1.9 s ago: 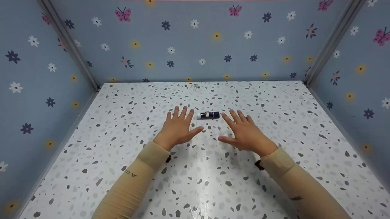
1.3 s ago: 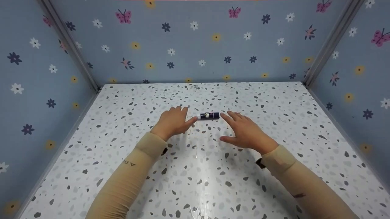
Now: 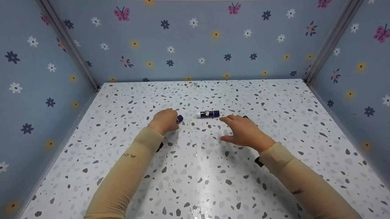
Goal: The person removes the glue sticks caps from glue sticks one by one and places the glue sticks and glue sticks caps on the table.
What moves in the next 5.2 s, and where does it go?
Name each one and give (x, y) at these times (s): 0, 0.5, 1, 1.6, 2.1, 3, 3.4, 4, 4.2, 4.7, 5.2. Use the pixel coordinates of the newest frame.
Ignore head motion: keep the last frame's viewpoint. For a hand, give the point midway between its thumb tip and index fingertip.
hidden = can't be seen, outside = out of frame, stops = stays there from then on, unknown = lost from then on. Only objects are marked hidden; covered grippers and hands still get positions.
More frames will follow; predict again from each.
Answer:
navy and white glue stick: hidden (176, 122) (175, 122) (173, 119) (181, 117) (197, 123) (202, 125) (207, 128) (208, 129) stops
navy glue stick cap: (180, 119) (180, 119) (179, 118) (179, 115) (187, 115) (204, 121) (209, 123) (215, 127) (216, 128) stops
left hand: (171, 122) (168, 121) (168, 121) (165, 120) (171, 119) (186, 124) (192, 126) (196, 128) (197, 129) (200, 129) (200, 129)
right hand: (216, 126) (214, 127) (215, 127) (217, 123) (218, 119) (215, 116) (214, 116) (211, 123) (211, 125) (212, 130) (213, 131)

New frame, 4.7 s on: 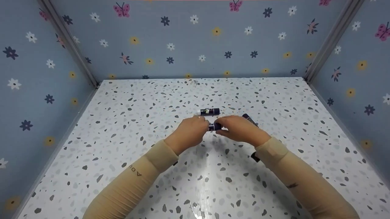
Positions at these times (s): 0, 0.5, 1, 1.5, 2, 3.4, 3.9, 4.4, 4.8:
navy glue stick cap: (218, 127) (218, 126) (218, 126) (218, 127) (218, 127) (218, 129) (219, 129) (224, 128) (226, 127)
left hand: (200, 127) (200, 127) (200, 126) (200, 124) (200, 125) (199, 130) (199, 131) (193, 130) (193, 129)

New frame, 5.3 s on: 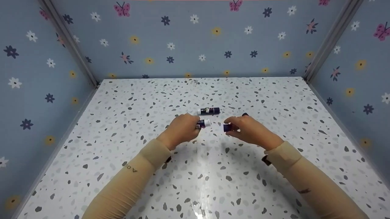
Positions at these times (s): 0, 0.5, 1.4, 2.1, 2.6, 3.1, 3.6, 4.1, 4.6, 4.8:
navy and white glue stick: (202, 124) (200, 123) (198, 121) (198, 121) (197, 119) (196, 115) (198, 115) (201, 119) (202, 127) (202, 128)
navy glue stick cap: (227, 128) (228, 132) (227, 140) (227, 146) stops
left hand: (194, 125) (195, 124) (197, 122) (197, 124) (200, 121) (197, 117) (198, 115) (202, 120) (202, 126) (201, 129)
right hand: (221, 127) (222, 132) (222, 140) (223, 144) (224, 148) stops

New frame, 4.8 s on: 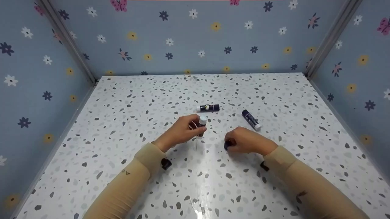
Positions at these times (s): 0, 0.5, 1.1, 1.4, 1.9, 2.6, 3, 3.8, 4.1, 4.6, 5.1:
navy and white glue stick: (201, 125) (201, 132) (200, 138) stops
left hand: (201, 126) (198, 134) (198, 138) (197, 139) (197, 140) (192, 136) (192, 127) (195, 111) (196, 107) (198, 104) (200, 104)
right hand: (223, 145) (224, 145) (224, 145) (224, 145) (224, 145) (223, 140) (225, 134) (225, 123) (225, 122) (223, 122) (221, 122)

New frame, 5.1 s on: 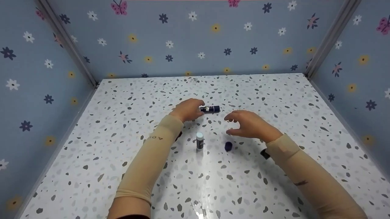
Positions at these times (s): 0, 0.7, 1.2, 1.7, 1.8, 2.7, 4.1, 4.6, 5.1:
right hand: (222, 124) (222, 124) (221, 120) (221, 114) (220, 113) (217, 105) (217, 110) stops

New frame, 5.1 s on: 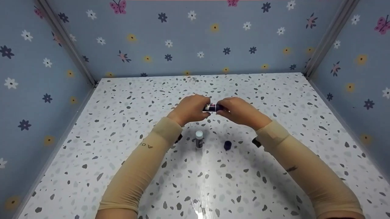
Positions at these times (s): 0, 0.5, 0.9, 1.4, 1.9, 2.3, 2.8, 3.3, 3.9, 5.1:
navy and white glue stick: (210, 108) (209, 108) (208, 109) (207, 108) (208, 108) (207, 109) (205, 108) (199, 106) (195, 102) (194, 98)
navy glue stick cap: (219, 108) (218, 107) (217, 108) (216, 107) (216, 108) (216, 109) (217, 108) (221, 109) (225, 113) (225, 123)
left hand: (202, 109) (200, 108) (199, 109) (198, 108) (198, 109) (198, 110) (196, 110) (190, 108) (190, 105) (193, 101)
right hand: (213, 109) (212, 109) (211, 110) (210, 109) (209, 110) (209, 110) (211, 109) (215, 110) (219, 113) (220, 121)

